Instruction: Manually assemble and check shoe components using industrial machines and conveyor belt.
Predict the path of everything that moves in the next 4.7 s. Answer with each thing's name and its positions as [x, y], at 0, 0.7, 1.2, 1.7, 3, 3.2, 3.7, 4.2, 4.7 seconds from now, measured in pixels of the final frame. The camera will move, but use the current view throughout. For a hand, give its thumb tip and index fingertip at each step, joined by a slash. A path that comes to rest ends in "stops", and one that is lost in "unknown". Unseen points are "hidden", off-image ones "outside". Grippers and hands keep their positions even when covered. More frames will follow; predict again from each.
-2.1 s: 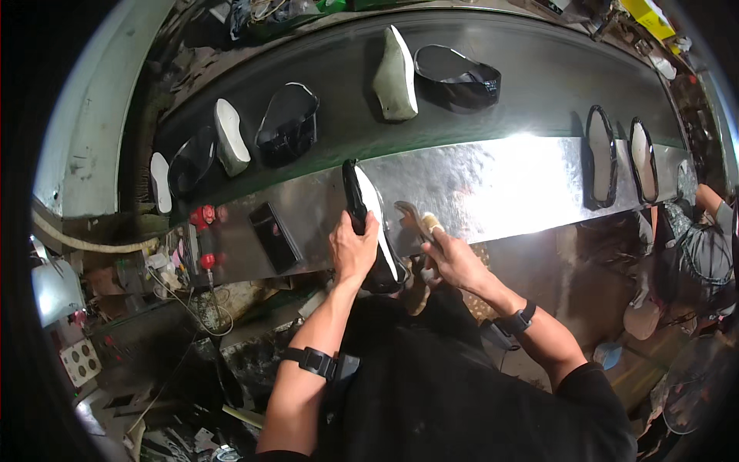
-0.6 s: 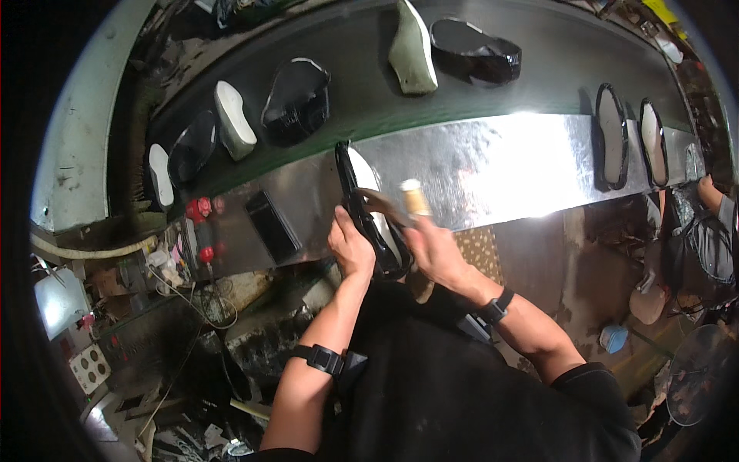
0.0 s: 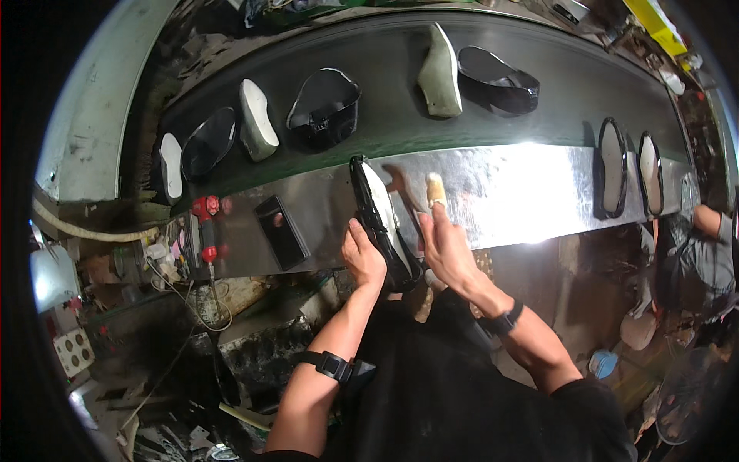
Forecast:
black shoe on last with white insole: [383, 223] [386, 217] [220, 332] [173, 367] [409, 293] [410, 286] [419, 273] [438, 263] [558, 198]
metal lasting pliers: [409, 196] [413, 168] [253, 241] [237, 256] stops
left hand: [350, 221]/[362, 223] [393, 217]/[359, 210] [271, 350]/[218, 334] [206, 356]/[191, 344] [369, 300]/[431, 262] [366, 301]/[429, 265] [388, 235]/[433, 262] [402, 243]/[425, 224] [376, 231]/[370, 215]
right hand: [420, 223]/[424, 220] [419, 201]/[435, 176] [265, 256]/[260, 225] [248, 267]/[257, 286] [393, 328]/[432, 220] [392, 319]/[417, 218] [403, 295]/[404, 234] [427, 284]/[454, 202] [587, 223]/[589, 215]

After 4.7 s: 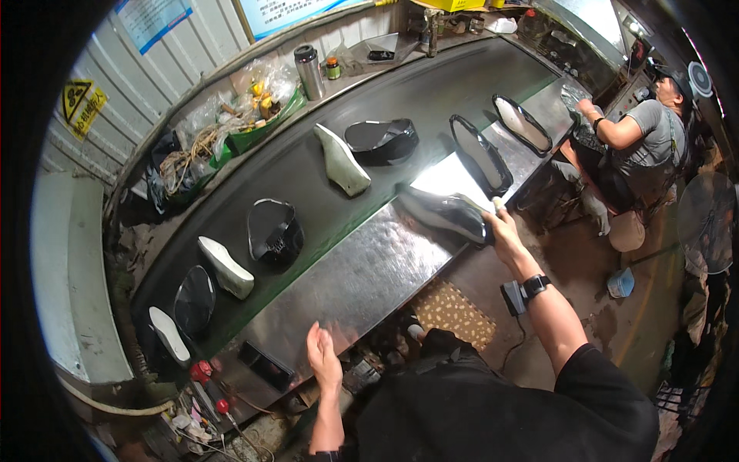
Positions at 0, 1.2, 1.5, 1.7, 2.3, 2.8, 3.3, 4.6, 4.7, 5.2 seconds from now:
black shoe on last with white insole: [448, 215] [514, 117] [514, 117] [514, 117] [514, 117] [514, 117] [514, 117] hidden hidden hidden
green shoe last with white insole: [342, 162] [342, 162] [335, 167] [336, 168] [378, 271] [397, 281] [390, 282] outside outside outside
glossy black shoe upper: [381, 141] [381, 141] [404, 159] [434, 195] [443, 226] [393, 275] [381, 277] outside outside outside
left hand: [325, 333]/[317, 324] [352, 238]/[339, 230] [372, 187]/[332, 177] [356, 193]/[329, 177] [430, 309]/[438, 299] [358, 237]/[362, 242] [341, 240]/[332, 243] outside outside outside
right hand: [481, 214]/[484, 205] [434, 138]/[453, 120] [433, 153]/[450, 157] [468, 208]/[469, 202] [495, 237]/[479, 239] [436, 328]/[430, 315] [420, 318]/[421, 276] outside outside outside

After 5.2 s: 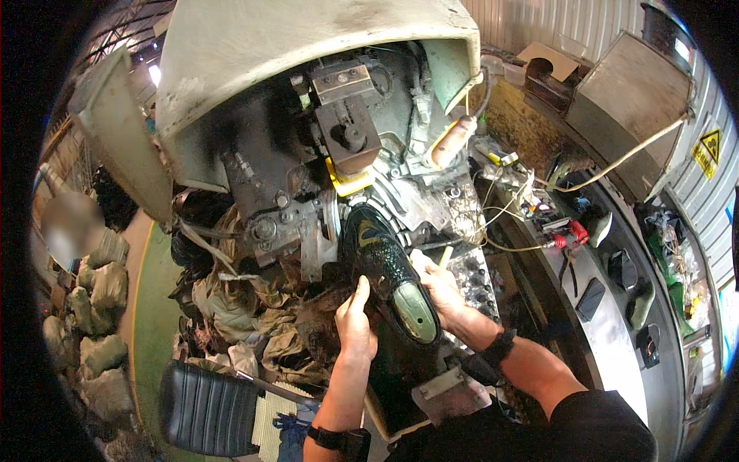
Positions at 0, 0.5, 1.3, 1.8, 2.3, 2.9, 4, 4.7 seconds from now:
green shoe last with white insole: [393, 275] [389, 257] [385, 260] [387, 260] [391, 263] [387, 276] stops
glossy black shoe upper: [649, 345] [649, 345] [649, 345] [649, 345] [649, 345] [649, 345] [649, 345] [656, 367]
left hand: [361, 280]/[375, 278] [364, 264]/[376, 269] [355, 273]/[371, 277] [354, 278]/[370, 277] [357, 281]/[372, 276] [376, 296]/[379, 296] [386, 283]/[351, 256] [485, 275]/[492, 253]
right hand: [411, 264]/[409, 256] [413, 254]/[403, 255] [411, 255]/[407, 252] [412, 261]/[407, 258] [416, 268]/[410, 264] [433, 279]/[425, 276] [606, 390]/[606, 386] [655, 381]/[649, 386]

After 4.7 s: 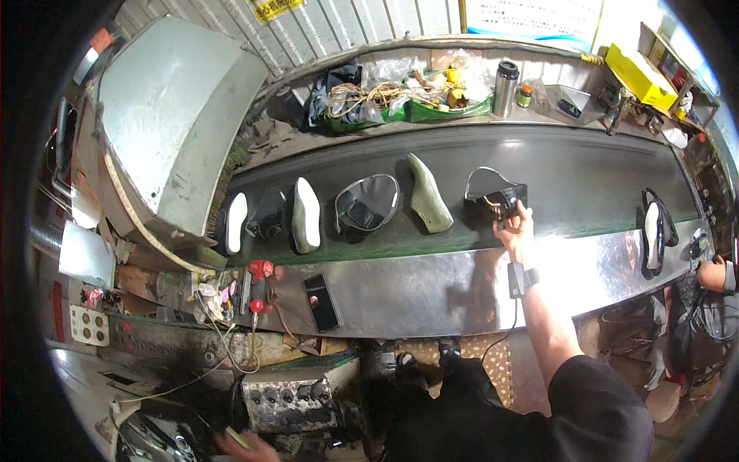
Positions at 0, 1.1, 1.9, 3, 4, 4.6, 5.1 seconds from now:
green shoe last with white insole: [428, 196] [433, 227] [443, 312] [448, 321] [317, 419] outside outside
glossy black shoe upper: [497, 194] [513, 304] [444, 319] [445, 312] [302, 416] outside outside
left hand: [242, 434]/[222, 430] [414, 261]/[424, 236] [422, 269]/[433, 278] [445, 279]/[423, 268] [268, 381]/[268, 378] [229, 459]/outside outside
right hand: [518, 202]/[523, 203] [544, 340]/[526, 328] [466, 370]/[472, 360] [455, 363]/[467, 331] [322, 396]/[317, 374] outside/[241, 454] outside/[232, 461]

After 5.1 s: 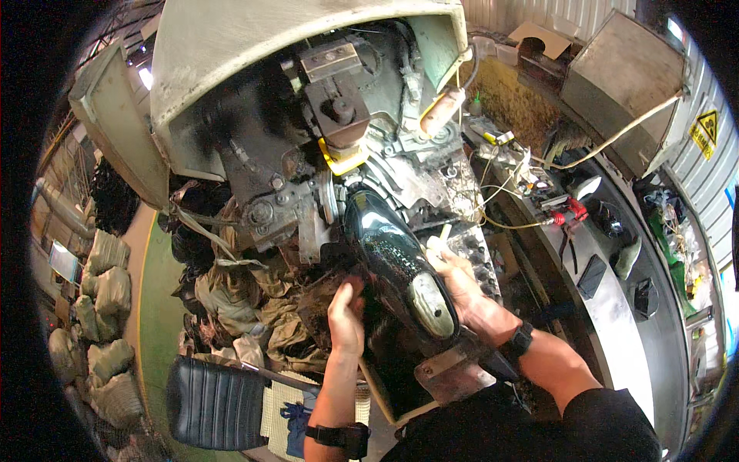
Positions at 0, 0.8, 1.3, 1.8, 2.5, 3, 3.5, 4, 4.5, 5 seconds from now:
green shoe last with white insole: hidden hidden hidden hidden hidden hidden [344, 400] [533, 390] [699, 347] hidden
glossy black shoe upper: hidden hidden hidden hidden hidden hidden [340, 404] [526, 392] [698, 345] hidden
green shoe last with white insole: [402, 266] [387, 240] [382, 244] [387, 253] [391, 261] stops
glossy black shoe upper: [390, 248] [377, 223] [374, 229] [379, 235] [381, 235] [381, 235] [381, 235] [381, 235] [381, 235] hidden
left hand: [360, 289]/[360, 271] [357, 255]/[367, 263] [356, 260]/[368, 262] [363, 268]/[370, 261] [391, 338]/[382, 339] [398, 354]/[383, 354] [319, 386]/[320, 369] [421, 333]/[448, 313] [593, 295]/[595, 293] [665, 355]/[662, 343]
right hand: [429, 254]/[425, 246] [412, 238]/[408, 231] [410, 241]/[408, 232] [414, 249]/[406, 246] [419, 252]/[421, 245] [467, 251]/[462, 244] [424, 283]/[411, 266] [476, 309]/[479, 286] [626, 328]/[627, 301] [673, 356]/[678, 339]

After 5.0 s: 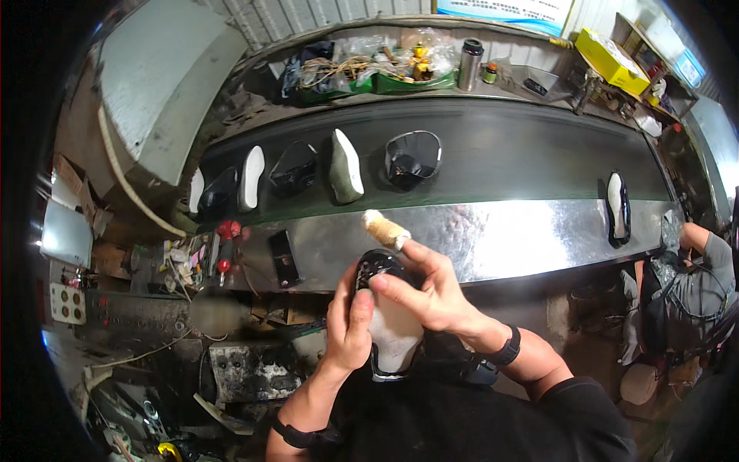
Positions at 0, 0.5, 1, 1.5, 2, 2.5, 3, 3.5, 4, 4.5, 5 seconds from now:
green shoe last with white insole: [390, 315] [563, 154] [587, 168] stops
glossy black shoe upper: [388, 310] [563, 154] [587, 168] stops
green shoe last with white insole: [201, 458] [201, 458] [201, 458] [201, 458] [239, 436] [290, 325] [323, 295] [351, 273] [527, 151] [553, 151] [553, 151]
glossy black shoe upper: hidden hidden hidden hidden [240, 437] [294, 320] [323, 291] [351, 268] [527, 151] [553, 151] [553, 151]
glossy black shoe upper: [412, 158] [412, 158] [412, 158] [412, 158] [412, 158] [412, 158] [412, 158] [412, 158] [412, 158] [412, 158] [495, 189]
left hand: [363, 294]/[363, 260] [301, 327]/[289, 313] [226, 439]/[216, 435] [224, 458]/outside [228, 430]/[228, 424] [257, 360]/[273, 343] [286, 291]/[323, 283] [329, 270]/[353, 257] [317, 302]/[318, 294] [292, 320]/[284, 312] [357, 245]/[355, 229]
right hand: [376, 282]/[376, 226] [570, 160]/[591, 156] [419, 190]/[420, 184] [370, 254]/[368, 251] [332, 284]/[329, 260] [298, 301]/[299, 243] [330, 247]/[337, 211] [344, 230]/[361, 189] [541, 141]/[564, 129] [441, 191]/[477, 184] [510, 188]/[520, 192]

